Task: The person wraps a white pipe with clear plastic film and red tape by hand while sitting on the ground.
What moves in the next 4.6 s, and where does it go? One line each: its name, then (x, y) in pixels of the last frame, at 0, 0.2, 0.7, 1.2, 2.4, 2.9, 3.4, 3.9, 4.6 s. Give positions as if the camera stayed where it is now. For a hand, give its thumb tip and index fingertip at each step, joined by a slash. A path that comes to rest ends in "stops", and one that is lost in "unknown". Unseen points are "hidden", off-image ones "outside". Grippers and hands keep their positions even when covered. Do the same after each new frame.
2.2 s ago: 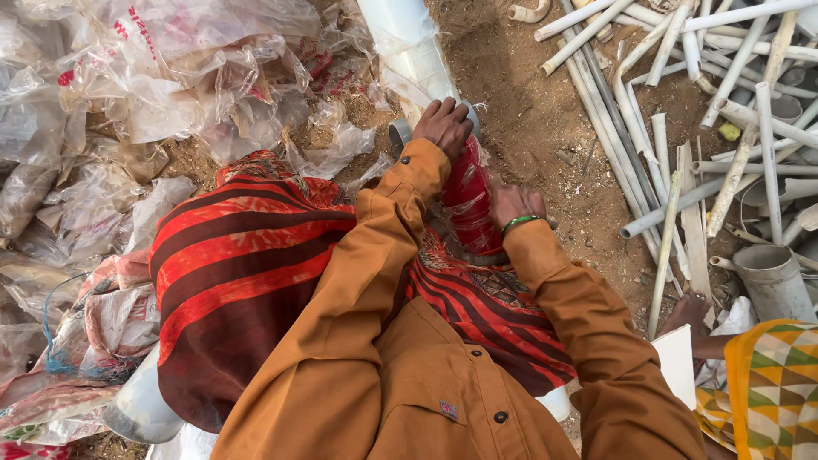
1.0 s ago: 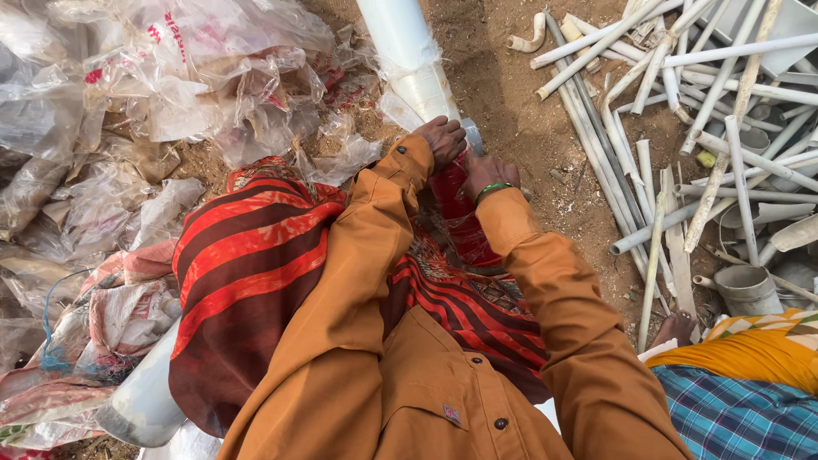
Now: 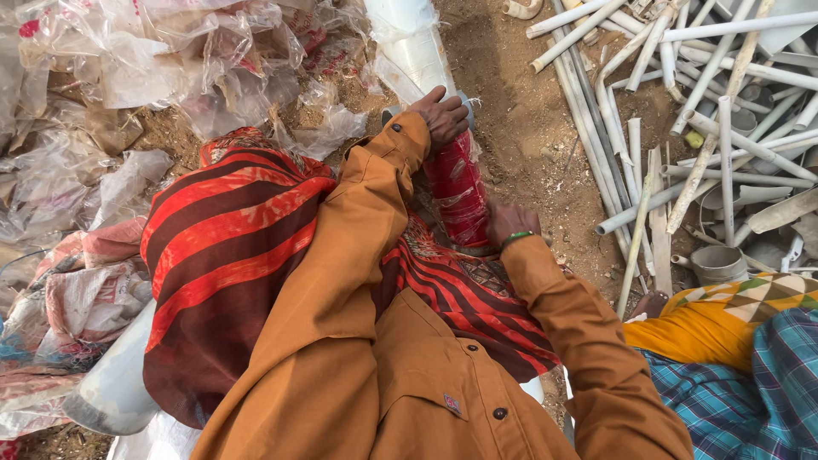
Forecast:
large white pipe with red tape band: (454, 176) (456, 169) (459, 170) (459, 172) (459, 173) (469, 182) (468, 166) (462, 171) (472, 170)
left hand: (459, 130)/(460, 111) (459, 126)/(460, 106) (462, 117)/(469, 90) (467, 129)/(472, 107) (461, 133)/(467, 123) (460, 141)/(472, 133) (462, 143)/(474, 132) (452, 150)/(466, 141) (452, 154)/(463, 142)
right hand: (486, 219)/(490, 208) (501, 200)/(493, 201) (496, 219)/(501, 212) (497, 207)/(495, 200) (499, 224)/(494, 210) (493, 208)/(492, 196) (469, 171)/(491, 157) (478, 178)/(482, 167) (458, 178)/(485, 174)

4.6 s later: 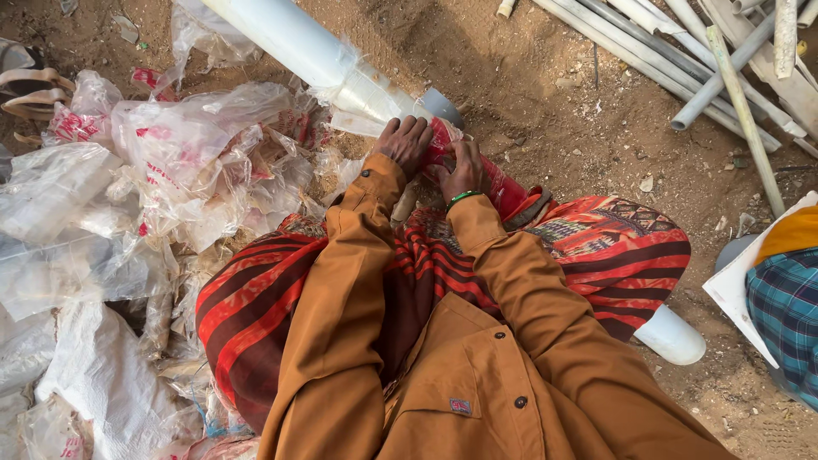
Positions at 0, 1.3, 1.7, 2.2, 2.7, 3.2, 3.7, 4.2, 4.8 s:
large white pipe with red tape band: (444, 151) (455, 158) (455, 159) (461, 152) (454, 162) (471, 160) stops
left hand: (422, 148)/(424, 133) (433, 159)/(440, 145) (434, 160)/(438, 150) (433, 156)/(440, 146) (437, 159)/(450, 140) (443, 167)/(455, 151) (447, 166)/(462, 149) (435, 167)/(455, 157) (444, 169)/(458, 158)
right hand: (433, 168)/(451, 149) (451, 180)/(463, 160) (449, 179)/(461, 165) (455, 186)/(464, 167) (464, 176)/(468, 165) (462, 191)/(480, 171) stops

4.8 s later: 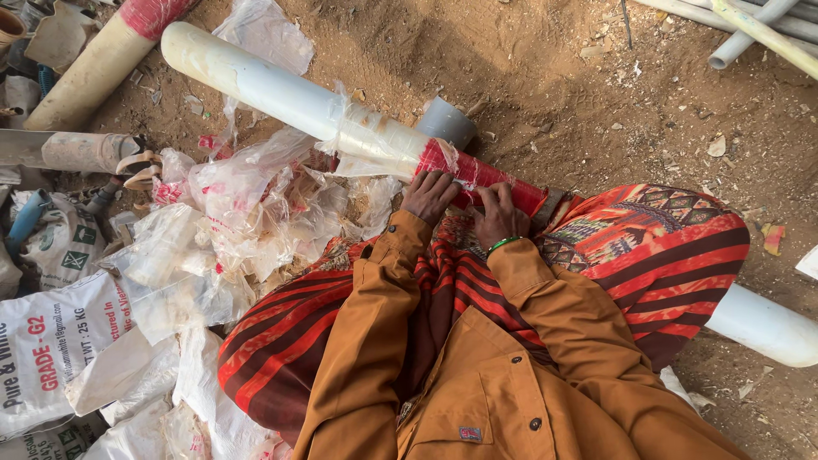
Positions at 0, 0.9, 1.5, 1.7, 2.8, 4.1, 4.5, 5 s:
large white pipe with red tape band: (473, 175) (468, 182) (458, 186) (450, 187) (450, 188) (413, 192) stops
clear plastic film wrap: (373, 143) (373, 143) (373, 143) (373, 143) (386, 136) (383, 130) (388, 130) (381, 135)
left hand: (447, 195)/(457, 182) (461, 202)/(460, 184) (413, 181)/(404, 172) (408, 180)/(397, 181) (408, 170)/(394, 172) (336, 155)/(320, 142) (328, 148)/(325, 144) (325, 151)/(321, 148)
right hand: (473, 213)/(480, 192) (467, 219)/(483, 191) (497, 169)/(501, 171) (462, 160)/(468, 155) (428, 160)/(433, 153) (339, 121)/(337, 114) (328, 126)/(333, 119) (382, 141)/(379, 130)

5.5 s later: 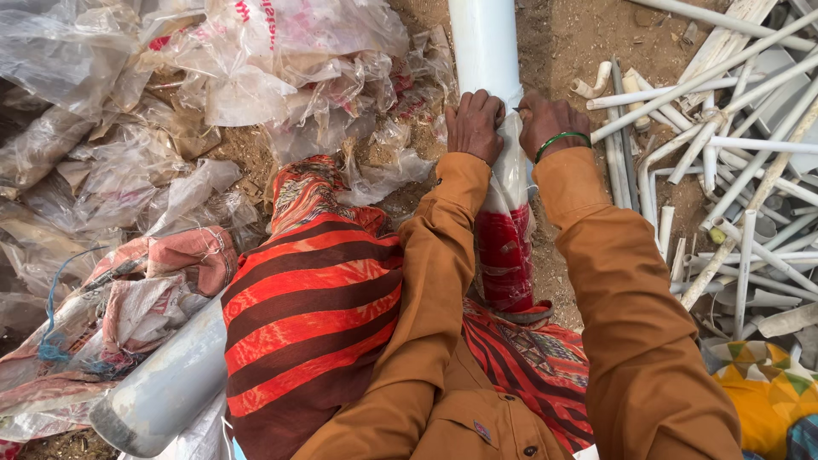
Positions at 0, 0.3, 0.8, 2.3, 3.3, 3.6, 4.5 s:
right hand: (523, 117)/(522, 105) (529, 180)/(525, 166) (517, 121)/(518, 110) (519, 155)/(521, 149) (512, 125)/(515, 118) (527, 156)/(525, 148) (515, 151)/(515, 137)

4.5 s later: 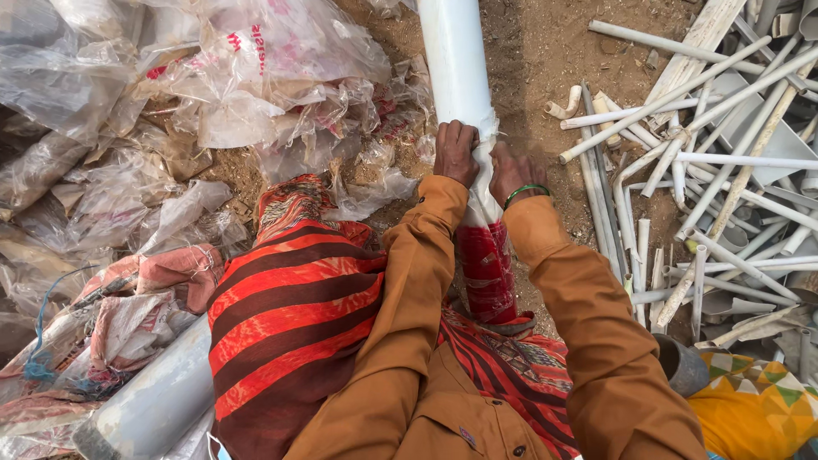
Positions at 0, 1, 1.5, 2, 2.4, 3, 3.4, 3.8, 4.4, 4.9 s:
large white pipe with red tape band: (484, 256) (483, 253) (482, 250) (481, 254) (485, 253) (482, 257) (481, 259) (485, 254) (472, 243) (468, 247)
clear plastic film wrap: (482, 183) (477, 180) (479, 173) (478, 180) (482, 179) (475, 181) (475, 184) (484, 176) (472, 186) (468, 192)
left hand: (469, 145)/(471, 140) (466, 144)/(469, 137) (467, 138)/(467, 131) (470, 142)/(472, 136) (467, 143)/(473, 138) (463, 144)/(470, 138) (466, 143)/(470, 140) (467, 143)/(470, 142) (476, 145)/(480, 140) (463, 165)/(467, 161)
right hand: (496, 166)/(495, 154) (492, 162)/(494, 155) (497, 170)/(496, 156) (497, 146)/(499, 136) (502, 150)/(500, 138) (491, 160)/(490, 141) (490, 156)/(489, 140) (505, 155)/(506, 135) (481, 176)/(501, 167) (481, 178)/(501, 170)

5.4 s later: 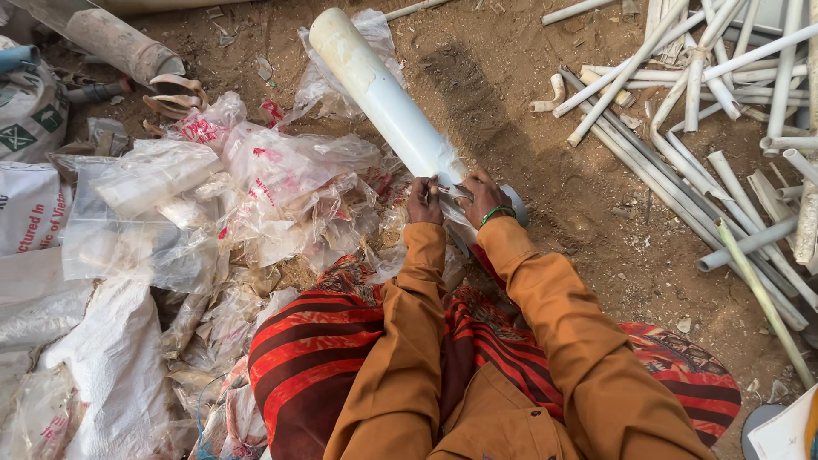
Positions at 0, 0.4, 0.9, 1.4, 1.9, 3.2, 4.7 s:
large white pipe with red tape band: (481, 250) (494, 233) (501, 239) (497, 238) (494, 247) (488, 248) (508, 261)
clear plastic film wrap: (454, 204) (437, 204) (449, 199) (447, 202) (456, 205) (450, 203) (455, 214)
left hand: (435, 183)/(433, 184) (418, 189)/(413, 191) (434, 171)/(425, 165) (424, 170)/(418, 170) (431, 167)/(426, 167) (430, 169)/(425, 167) (450, 191)/(436, 185)
right hand: (462, 203)/(467, 188) (457, 211)/(457, 203) (461, 220)/(464, 197) (470, 225)/(471, 211) (460, 159)/(460, 155) (458, 168)/(461, 166) (470, 245)/(491, 215)

